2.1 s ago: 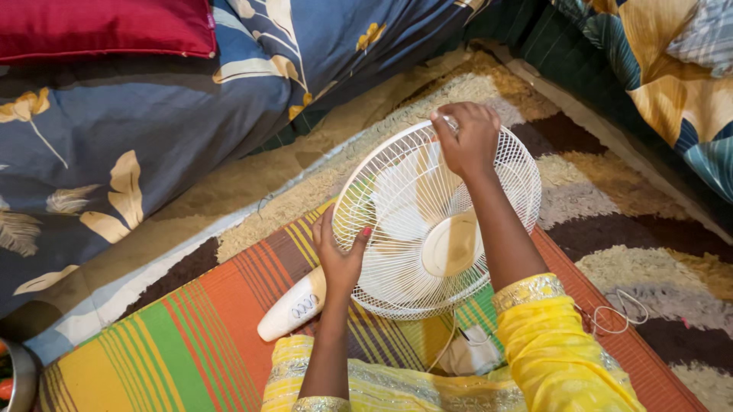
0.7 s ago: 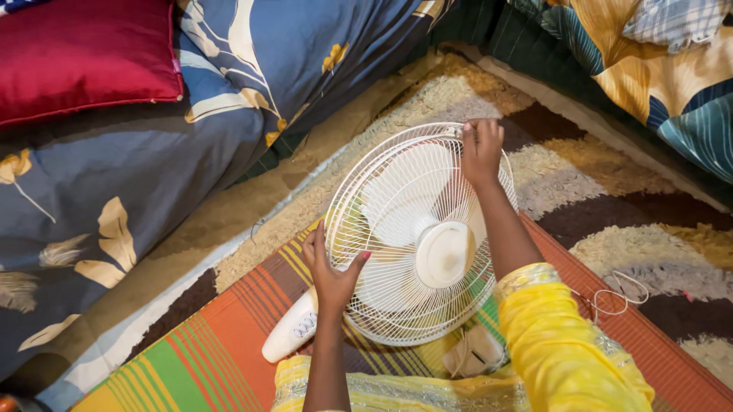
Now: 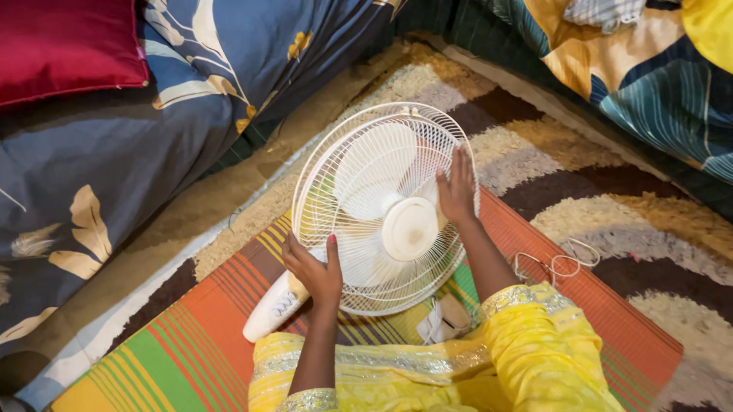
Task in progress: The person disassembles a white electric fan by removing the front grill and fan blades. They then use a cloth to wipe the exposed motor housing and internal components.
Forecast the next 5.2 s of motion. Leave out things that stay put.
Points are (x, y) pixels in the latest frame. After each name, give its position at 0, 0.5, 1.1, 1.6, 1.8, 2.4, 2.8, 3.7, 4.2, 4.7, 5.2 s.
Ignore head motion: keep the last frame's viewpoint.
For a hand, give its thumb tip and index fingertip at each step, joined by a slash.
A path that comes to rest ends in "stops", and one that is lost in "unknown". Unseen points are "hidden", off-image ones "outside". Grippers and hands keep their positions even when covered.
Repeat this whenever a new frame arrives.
white fan body with rear wire grill: (366, 212) (389, 216) stops
thin white plastic rim ring: (386, 214) (388, 221) (521, 264) (569, 291) (596, 288) (609, 229) (553, 201) (558, 195) stops
white wire front grill with solid center disc: (403, 223) (394, 227) (394, 227) (394, 227) (394, 227) (384, 234) (382, 230) (413, 272) (570, 380) (547, 293) (569, 189)
left hand: (333, 239)/(289, 232) (350, 264)/(324, 252) (492, 402)/(488, 361) (504, 408)/(511, 371) (386, 316)/(379, 289) (281, 272)/(283, 269) (279, 272)/(284, 268) (284, 327)/(303, 301) (423, 409)/(410, 408) (490, 294)/(481, 297) (403, 312)/(394, 300)
right hand: (438, 172)/(458, 149) (427, 240)/(431, 222) (593, 303)/(548, 287) (663, 331)/(661, 316) outside (687, 291)/(658, 296) (527, 242)/(516, 251) (559, 290)/(515, 284) outside/(688, 327) outside/(722, 350) (587, 258)/(587, 251)

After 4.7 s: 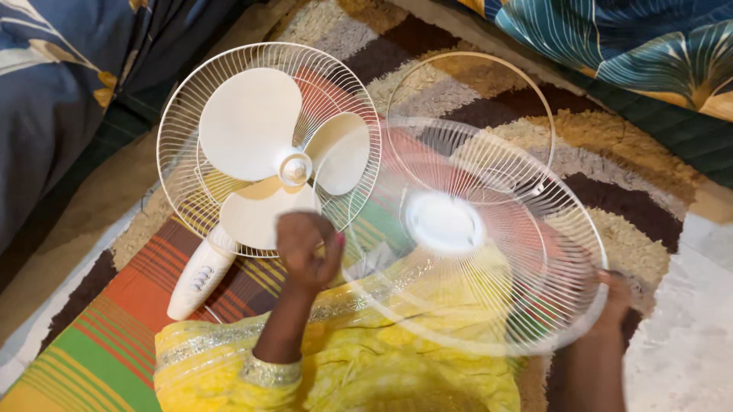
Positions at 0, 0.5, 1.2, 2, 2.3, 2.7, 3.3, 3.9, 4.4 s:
white fan body with rear wire grill: (267, 162) (267, 162) (267, 162) (267, 162) (267, 162) (247, 150) (255, 149) (269, 166) (260, 163)
white wire front grill with solid center disc: (452, 228) (469, 122) (451, 122) stops
white three-blade fan propeller: (292, 167) (292, 167) (292, 167) (292, 167) (292, 167) (292, 167) (278, 159) (284, 177) (267, 173)
small white blade cap: (295, 169) (295, 169) (295, 169) (295, 169) (295, 169) (283, 161) (288, 161) (293, 181) (289, 179)
left hand: (340, 232)/(330, 236) (311, 267)/(303, 258) (347, 295)/(344, 293) (324, 256)/(320, 236) (243, 217)/(230, 199) (209, 198)/(169, 188) (199, 193)/(206, 193) (202, 206)/(206, 207) (292, 216)/(257, 177)
right hand: (614, 284)/(598, 256) (486, 188)/(488, 182) (437, 181)/(431, 185) (390, 244)/(395, 209) (380, 240)/(388, 213) (303, 175)/(317, 166) (299, 166)/(315, 161) (303, 189)/(321, 187) (300, 188)/(320, 183)

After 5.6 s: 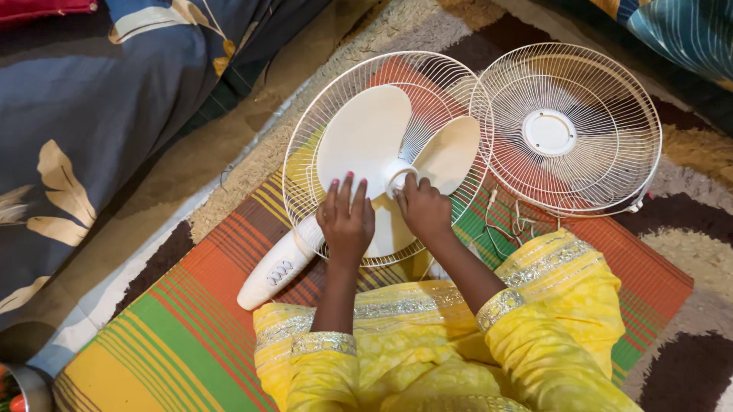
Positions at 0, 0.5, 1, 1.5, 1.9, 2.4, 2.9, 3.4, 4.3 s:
left hand: (367, 200)/(363, 183) (365, 203)/(354, 184) (368, 209)/(354, 185) (363, 210)/(353, 186) (357, 210)/(350, 191) (364, 211)/(350, 184) (362, 208)/(347, 181) (371, 228)/(341, 204) (350, 221)/(317, 189)
right hand: (398, 193)/(415, 182) (401, 186)/(417, 181) (402, 189)/(404, 169) (400, 183)/(408, 175) (400, 185)/(417, 177) (399, 180)/(413, 181) (404, 185)/(415, 172) (403, 175)/(412, 180) (397, 185)/(407, 178)

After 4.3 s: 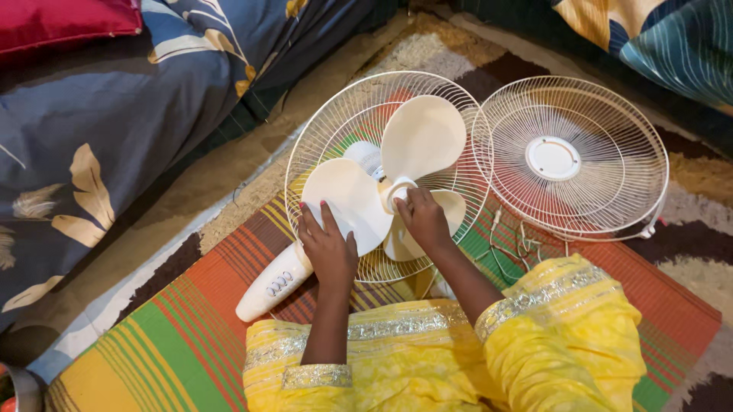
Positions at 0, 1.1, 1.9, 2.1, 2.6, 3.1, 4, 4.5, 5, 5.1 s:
white three-blade fan propeller: (399, 193) (400, 195) (401, 192) (400, 192) (400, 191) (401, 188) (397, 204) (398, 205) (397, 212) (398, 215)
small white blade cap: (403, 197) (404, 198) (404, 195) (410, 196) (509, 209) (501, 212) hidden hidden hidden hidden
left hand: (353, 235)/(323, 202) (371, 242)/(344, 197) (369, 243)/(344, 200) (369, 243)/(343, 199) (372, 222)/(326, 193) (372, 222)/(327, 196) (338, 231)/(299, 216) (323, 233)/(305, 224) (311, 244)/(300, 243) (312, 246)/(300, 246)
right hand: (398, 201)/(409, 196) (402, 195)/(413, 199) (401, 203)/(406, 189) (410, 206)/(417, 193) (508, 220)/(517, 201) (513, 214)/(508, 200) (462, 214)/(472, 199) (474, 213)/(480, 207) (480, 212)/(486, 209) (479, 209)/(485, 204)

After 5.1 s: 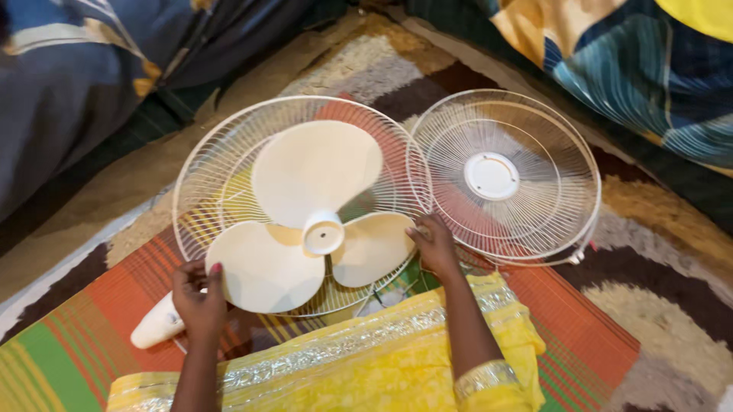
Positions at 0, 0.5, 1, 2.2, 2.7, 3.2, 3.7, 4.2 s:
white fan body with rear wire grill: (304, 212) (304, 212) (304, 212) (304, 212) (304, 212) (304, 212) (336, 197) (334, 196)
white three-blade fan propeller: (322, 232) (328, 238) (379, 250) (537, 161) (516, 168) stops
left hand: (217, 266)/(203, 265) (224, 283)/(222, 277) (256, 278)/(261, 275) (494, 215)/(490, 206) (437, 248)/(435, 229) (247, 258)/(218, 244) (261, 248)/(221, 236) (272, 246)/(217, 236)
right hand: (407, 230)/(415, 225) (417, 224)/(422, 221) (500, 205)/(508, 197) (584, 213)/(582, 210) (549, 195)/(552, 194) (385, 247)/(402, 209) (322, 220)/(345, 186) (328, 222)/(345, 187)

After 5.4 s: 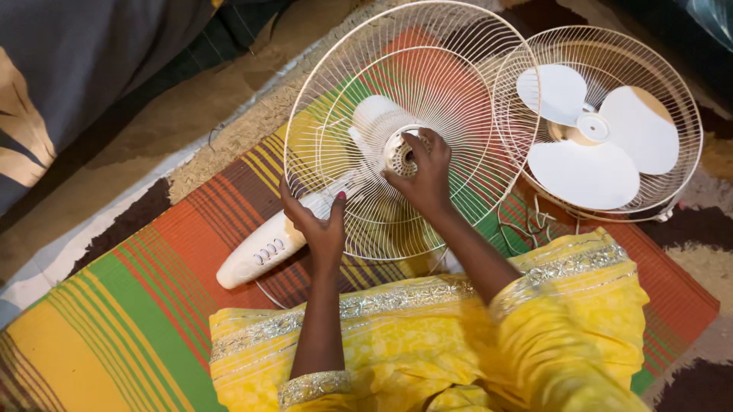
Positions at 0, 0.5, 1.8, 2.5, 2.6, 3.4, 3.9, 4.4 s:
round white perforated lock nut: (407, 154) (407, 154) (423, 188) (412, 179) (412, 178) (579, 167) (568, 175) (568, 175)
left hand: (341, 197)/(282, 180) (342, 198)/(284, 179) (323, 207)/(301, 192) (339, 232)/(320, 223) (342, 236)/(323, 225) (330, 230)/(326, 223) (332, 231)/(325, 237) (343, 233)/(335, 232)
right hand: (385, 175)/(405, 138) (394, 173)/(407, 141) (460, 203)/(465, 173) (428, 197)/(435, 178) (428, 197)/(435, 182) (579, 174)/(592, 170) (510, 188)/(530, 176) (506, 180)/(510, 174)

